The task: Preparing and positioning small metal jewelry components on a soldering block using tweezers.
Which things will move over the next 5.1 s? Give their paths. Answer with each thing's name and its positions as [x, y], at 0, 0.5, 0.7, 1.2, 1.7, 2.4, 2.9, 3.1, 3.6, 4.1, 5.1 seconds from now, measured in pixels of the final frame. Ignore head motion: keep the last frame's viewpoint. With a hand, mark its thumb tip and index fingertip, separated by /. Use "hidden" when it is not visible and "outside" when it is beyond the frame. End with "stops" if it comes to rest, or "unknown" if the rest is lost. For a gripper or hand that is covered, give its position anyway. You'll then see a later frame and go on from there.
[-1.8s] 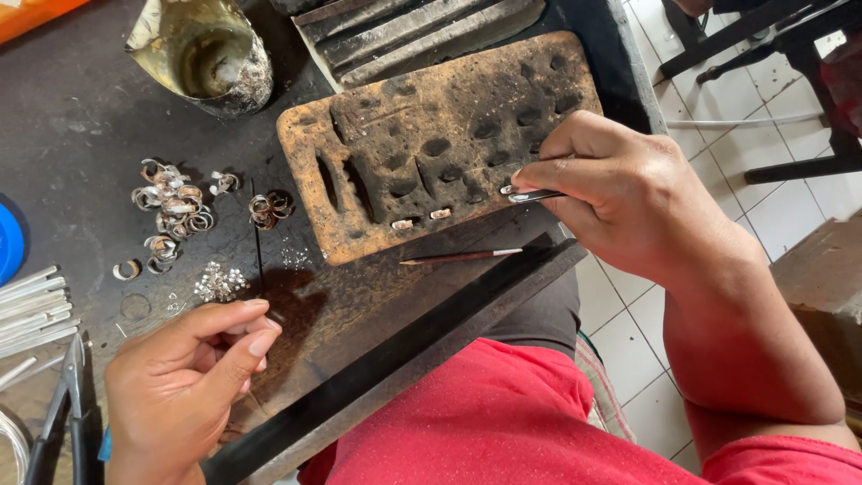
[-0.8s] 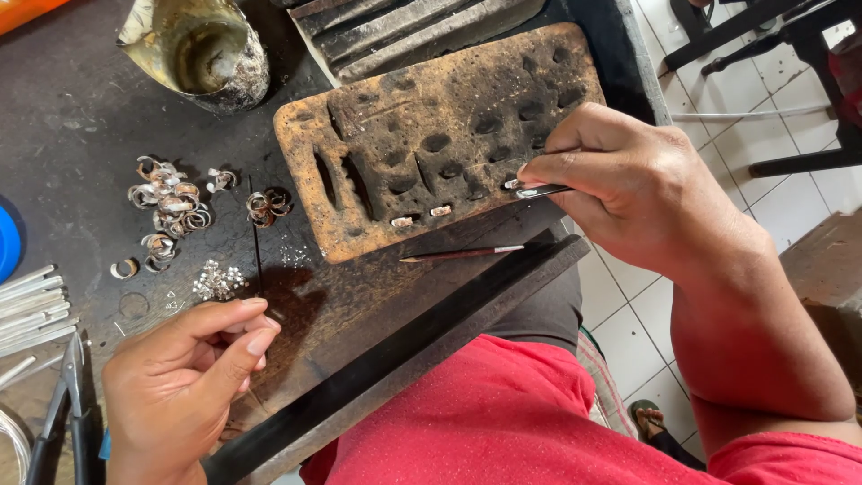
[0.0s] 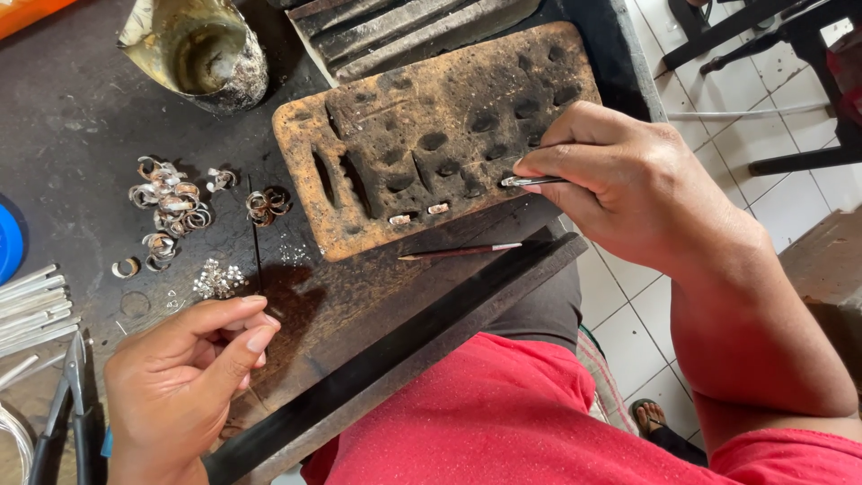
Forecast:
metal tweezers: [536, 181] [538, 183] [539, 189] [536, 189] [536, 185] [537, 186] [539, 184] [541, 183] [637, 174] [694, 130] [653, 162]
left hand: [267, 328]/[256, 304] [266, 327]/[255, 304] [265, 327]/[254, 303] [266, 327]/[254, 304] [267, 328]/[257, 304] [269, 327]/[256, 304] [268, 326]/[255, 303] [269, 327]/[256, 304] [264, 326]/[254, 302] [297, 368]/[304, 363] [388, 372]/[383, 372]
right hand: [531, 178]/[520, 172] [538, 174]/[522, 175] [552, 171]/[520, 177] [546, 174]/[519, 175] [539, 179]/[521, 173] [545, 178]/[520, 175] [531, 180]/[522, 172] [530, 183]/[524, 173] [604, 165]/[590, 159] [729, 133]/[666, 147] [610, 180]/[625, 151]

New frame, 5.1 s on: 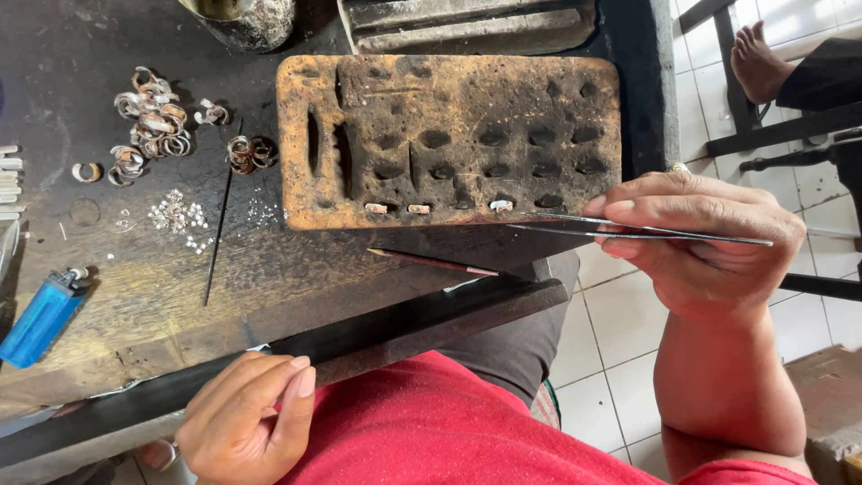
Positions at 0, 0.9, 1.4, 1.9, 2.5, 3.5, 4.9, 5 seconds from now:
metal tweezers: [644, 232] [641, 232] [642, 234] [641, 234] [613, 279] [635, 239] [657, 239] [671, 243]
right hand: [596, 238]/[618, 212] [595, 239]/[617, 213] [595, 239]/[618, 214] [596, 239]/[617, 214] [604, 288]/[612, 254] [582, 240]/[597, 217] [593, 234]/[616, 216] [607, 234]/[634, 222]

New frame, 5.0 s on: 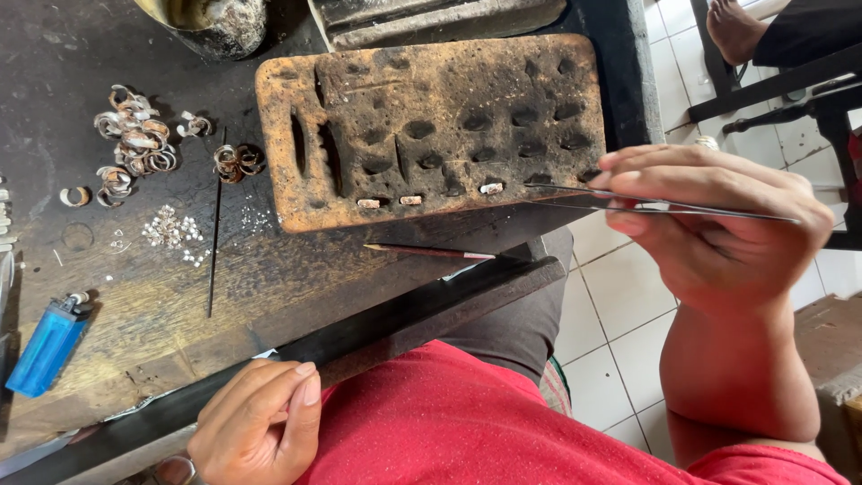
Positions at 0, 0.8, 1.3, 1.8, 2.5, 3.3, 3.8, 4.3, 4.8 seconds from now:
metal tweezers: [657, 206] [581, 252] [577, 251] [577, 250] [580, 252] [397, 295] [280, 323] [259, 326] [259, 326]
left hand: [308, 375]/[309, 369] [312, 366]/[313, 363] [312, 366]/[314, 362] [312, 366]/[311, 363] [311, 367]/[311, 363] [241, 426]/[254, 426] outside [145, 174]/[155, 170] [151, 178]/[146, 193]
right hand: [595, 203]/[620, 189] [576, 268]/[584, 241] [572, 265]/[581, 238] [571, 264]/[580, 237] [578, 267]/[584, 239] [380, 385]/[366, 335] [303, 333]/[250, 318] [277, 442]/[265, 427] [291, 429]/[283, 408]

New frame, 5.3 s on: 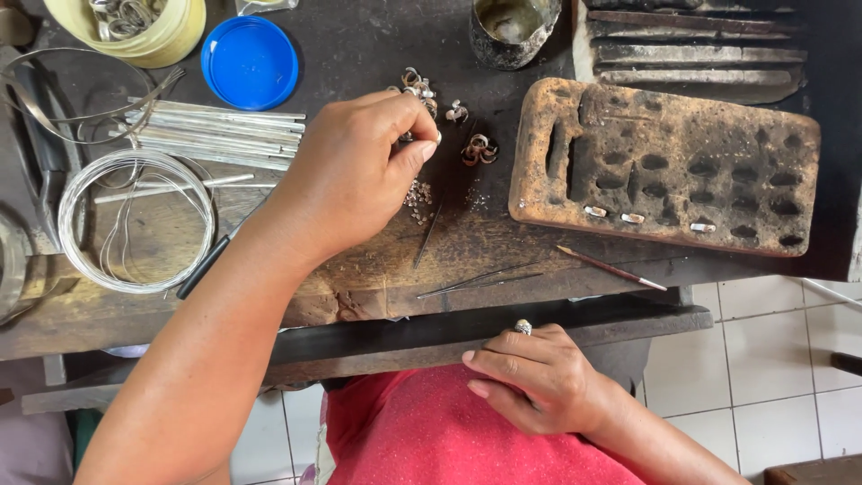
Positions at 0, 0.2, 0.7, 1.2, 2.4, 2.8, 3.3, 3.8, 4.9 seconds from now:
thin red-handled brush: [612, 268] [612, 268] [612, 268] [612, 268] [612, 268] [612, 268] [580, 255] [611, 289] outside
small silver ring: hidden hidden hidden [406, 104] [466, 311] [468, 315] [414, 288] [419, 273] [421, 274]
left hand: [422, 146]/[424, 150] [410, 136]/[413, 138] [403, 101]/[404, 106] [402, 96]/[404, 103] [459, 320]/[473, 304] [469, 330]/[470, 304] [413, 291]/[414, 285] [417, 278]/[417, 272] [421, 280]/[418, 265]
right hand: [473, 380]/[470, 359] [473, 379]/[470, 359] [473, 380]/[468, 357] [472, 380]/[467, 357] [481, 315]/[472, 312] [481, 315]/[478, 311] [589, 281]/[578, 279] [652, 307]/[629, 265] outside

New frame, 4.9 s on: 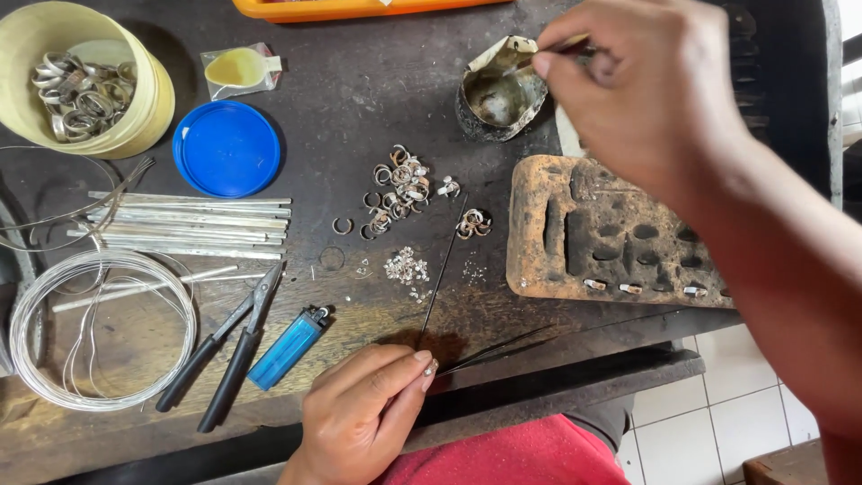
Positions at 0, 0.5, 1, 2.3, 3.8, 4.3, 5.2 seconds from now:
thin red-handled brush: [559, 50] [581, 79] hidden [515, 377] [687, 430] [632, 394] [504, 360]
right hand: [541, 50]/[540, 46] [583, 71]/[585, 68] unknown

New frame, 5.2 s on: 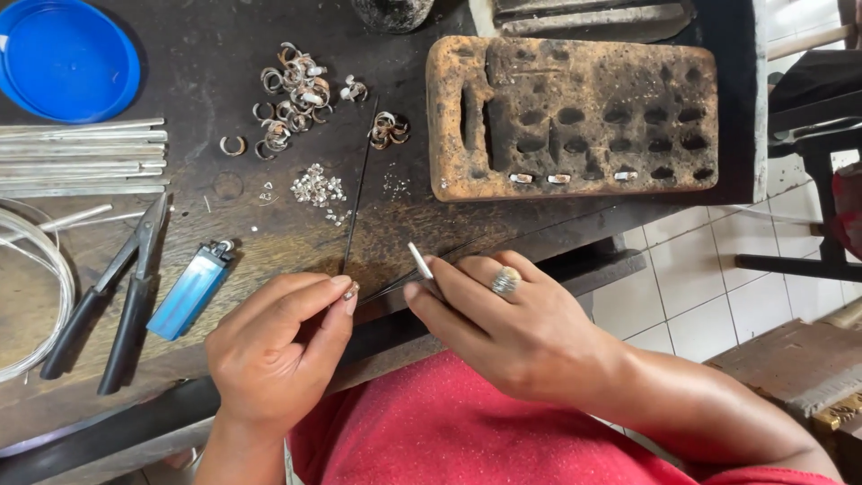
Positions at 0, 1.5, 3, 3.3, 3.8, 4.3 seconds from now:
metal tweezers: [397, 283] [446, 256] [450, 243] [445, 242] [467, 272] [459, 282]
thin red-handled brush: [431, 279] [463, 249] [465, 241] [460, 240] [488, 263] [477, 271]
small silver ring: [350, 290] [371, 288] [365, 286] [364, 286] [355, 260] [359, 259]
left hand: [347, 288]/[347, 286] [365, 287]/[361, 283] [362, 287]/[357, 281] [360, 287]/[356, 283] [350, 267]/[349, 258] [352, 266]/[351, 257]
right hand: [445, 321]/[415, 287] [426, 241]/[428, 228] [430, 231]/[432, 221] [426, 231]/[428, 220] [452, 272]/[457, 258] [443, 274]/[445, 267]

